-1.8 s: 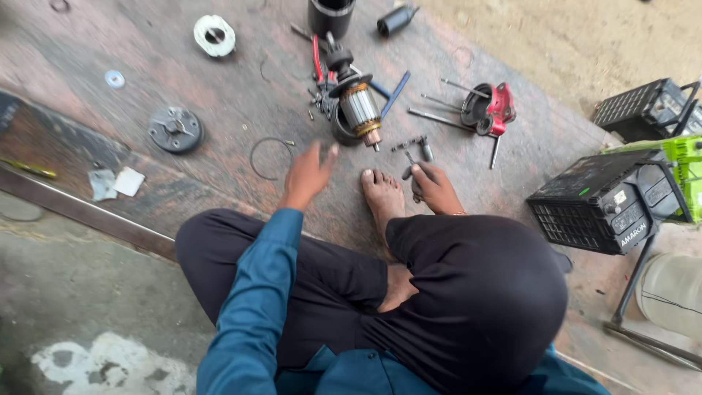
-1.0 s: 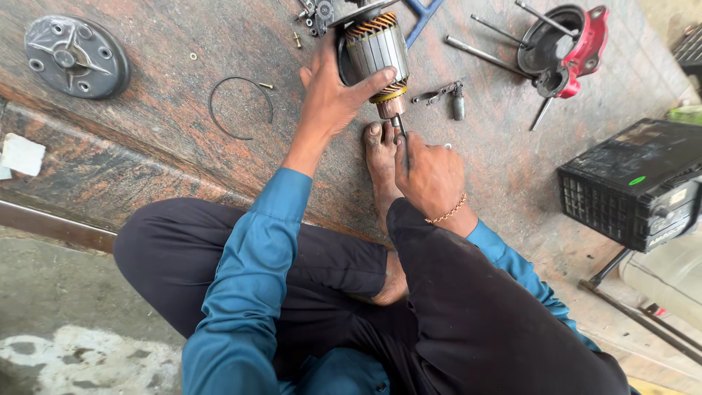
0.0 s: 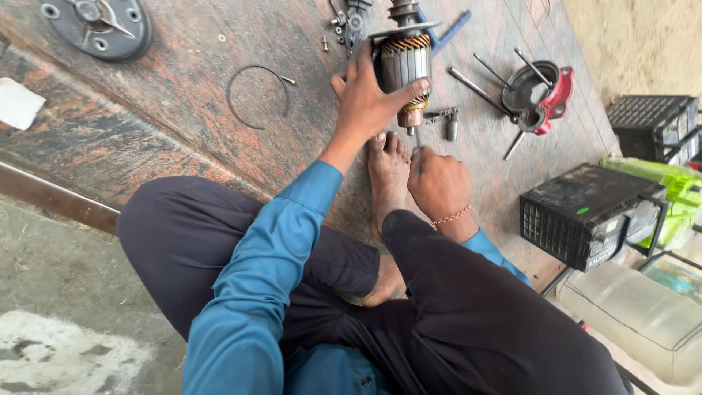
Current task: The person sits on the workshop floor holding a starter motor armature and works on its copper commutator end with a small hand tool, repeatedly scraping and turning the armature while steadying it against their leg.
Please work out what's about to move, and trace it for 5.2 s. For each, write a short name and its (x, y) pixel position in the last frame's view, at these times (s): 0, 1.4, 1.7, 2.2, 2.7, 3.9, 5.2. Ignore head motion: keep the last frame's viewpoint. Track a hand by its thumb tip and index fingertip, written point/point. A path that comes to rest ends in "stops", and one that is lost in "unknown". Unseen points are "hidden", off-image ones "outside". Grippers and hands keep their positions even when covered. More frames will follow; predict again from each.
right hand: (410, 154)/(418, 163) (422, 149)/(423, 149) (416, 153)/(420, 152) (413, 154)/(411, 162) (414, 152)/(400, 160) (416, 149)/(404, 163) (421, 152)/(395, 157)

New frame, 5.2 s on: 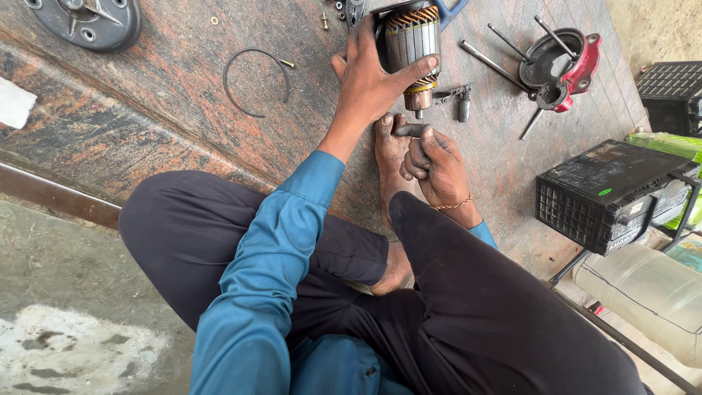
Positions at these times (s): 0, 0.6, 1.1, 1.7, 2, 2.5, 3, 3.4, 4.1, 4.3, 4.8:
starter motor armature: (412, 44) (412, 44) (412, 42) (412, 42) (412, 42) (411, 42) (409, 41) (405, 43) (397, 42) (401, 43) (396, 48)
thin metal scraper blade: hidden hidden hidden (425, 123) (425, 122) (427, 121) (447, 130) (460, 118) (428, 129) (431, 123) (423, 130)
left hand: (432, 71)/(367, 14) (431, 71)/(366, 15) (431, 71)/(367, 14) (429, 69)/(365, 15) (431, 69)/(362, 16) (434, 65)/(363, 9) (431, 67)/(365, 11) (421, 68)/(363, 13) (424, 61)/(377, 17) (428, 60)/(385, 17) (418, 64)/(373, 17)
right hand: (429, 130)/(402, 136) (431, 125)/(427, 145) (426, 122)/(426, 139) (422, 119)/(424, 133) (418, 124)/(421, 137) (413, 127)/(418, 139) (449, 134)/(450, 149) (458, 126)/(436, 122) (428, 127)/(419, 129) (430, 126)/(423, 129) (418, 132)/(421, 135)

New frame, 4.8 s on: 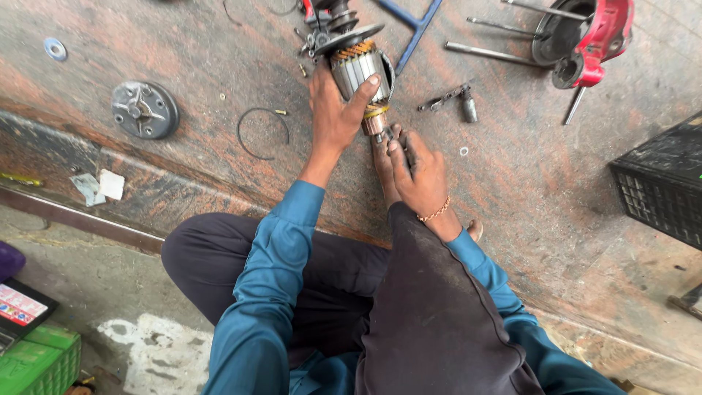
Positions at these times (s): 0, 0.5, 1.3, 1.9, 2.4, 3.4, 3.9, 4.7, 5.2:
starter motor armature: (359, 72) (359, 74) (362, 74) (362, 73) (362, 75) (357, 77) (360, 77) (363, 84) (373, 109)
thin metal scraper blade: (399, 143) (392, 136) (392, 142) (386, 136) (390, 129) (398, 115) (403, 119) (411, 126) (433, 149)
left hand: (377, 83)/(336, 51) (378, 85)/(338, 52) (381, 86)/(339, 53) (382, 85)/(340, 50) (380, 84)/(334, 50) (372, 87)/(336, 53) (363, 92)/(327, 57) (334, 52)/(342, 32) (344, 78)/(348, 58)
right hand: (392, 145)/(399, 148) (388, 138)/(395, 139) (383, 146)/(394, 150) (380, 147)/(391, 138) (371, 165)/(376, 146) (405, 124)/(393, 130) (409, 126)/(396, 133) (384, 142)/(395, 137) (401, 174)/(420, 169)

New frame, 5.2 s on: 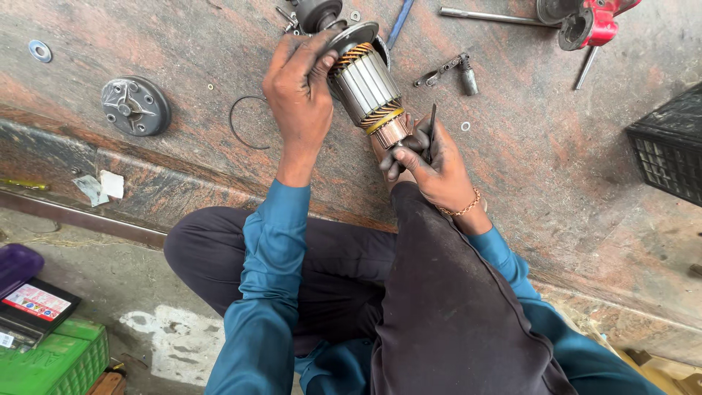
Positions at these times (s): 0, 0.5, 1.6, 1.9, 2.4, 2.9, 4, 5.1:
starter motor armature: (364, 84) (363, 82) (363, 69) stops
thin metal scraper blade: (432, 123) (418, 119) (427, 105) (433, 112) (410, 137) (395, 128) (411, 127) (409, 136)
left hand: (330, 52)/(331, 30) (338, 52)/(340, 33) (360, 77)/(310, 23) (380, 83)/(311, 26) (380, 78)/(308, 25) (382, 74)/(308, 28) (374, 77)/(309, 28) (370, 81)/(309, 27)
right hand: (399, 152)/(419, 146) (391, 141)/(407, 139) (400, 130)/(421, 123) (431, 119)/(432, 133) (404, 138)/(408, 137) (391, 131)/(404, 129) (407, 131)/(410, 128) (407, 144)/(410, 133)

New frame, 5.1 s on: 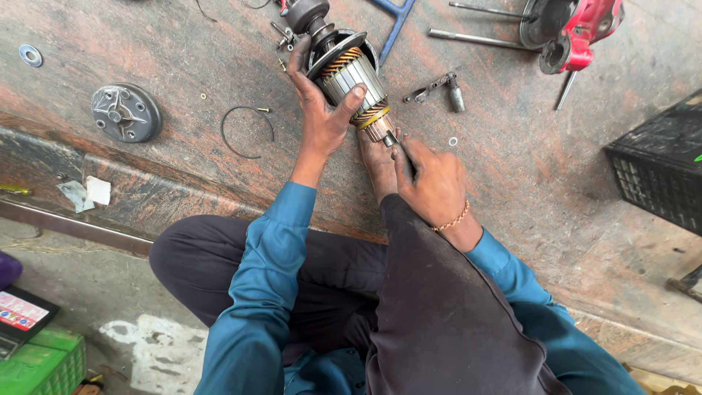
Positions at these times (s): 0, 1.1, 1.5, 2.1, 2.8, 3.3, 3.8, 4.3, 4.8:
thin metal scraper blade: (399, 148) (393, 144) (390, 141) (404, 145) (397, 147) (392, 140) (389, 137) (398, 150) (397, 145)
left hand: (362, 93)/(304, 40) (359, 90)/(303, 39) (357, 89)/(300, 39) (344, 112)/(349, 108) (341, 115)/(362, 107) (343, 114)/(369, 106) (342, 116)/(368, 107) (342, 116)/(363, 111) (344, 115)/(360, 115)
right hand: (397, 156)/(400, 144) (391, 147)/(402, 145) (388, 148)/(399, 148) (399, 150)/(398, 151) (393, 157)/(397, 153) (389, 146)/(401, 149) (388, 144)/(400, 148) (396, 155)/(398, 149) (392, 150)/(392, 153)

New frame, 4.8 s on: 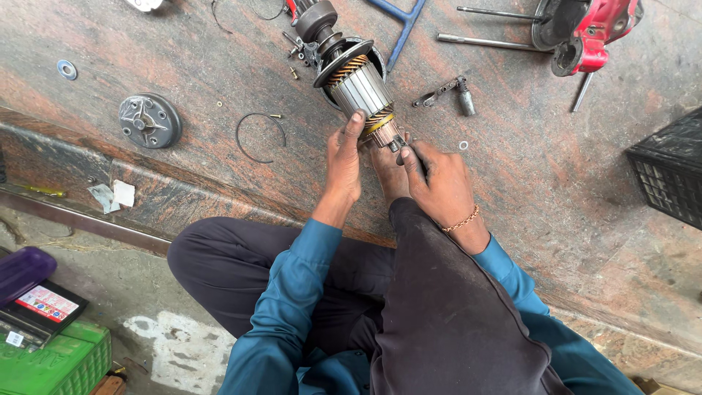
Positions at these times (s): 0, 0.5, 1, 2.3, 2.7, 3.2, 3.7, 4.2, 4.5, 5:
thin metal scraper blade: (409, 148) (404, 145) (403, 141) (411, 150) (410, 153) (409, 156) (413, 163) (408, 155) (411, 157) (414, 163)
left hand: (356, 118)/(373, 119) (358, 120)/(382, 114) (361, 117)/(383, 115) (357, 119)/(387, 115) (357, 123)/(387, 114) (350, 126)/(397, 109) (359, 125)/(387, 109) stops
right hand: (405, 153)/(405, 155) (400, 148)/(408, 149) (404, 144)/(416, 151) (412, 160)/(423, 164) (412, 162)/(422, 164) (407, 166)/(417, 166) (402, 165)/(411, 156) (396, 159)/(406, 146) (399, 159)/(408, 151) (407, 162)/(416, 162)

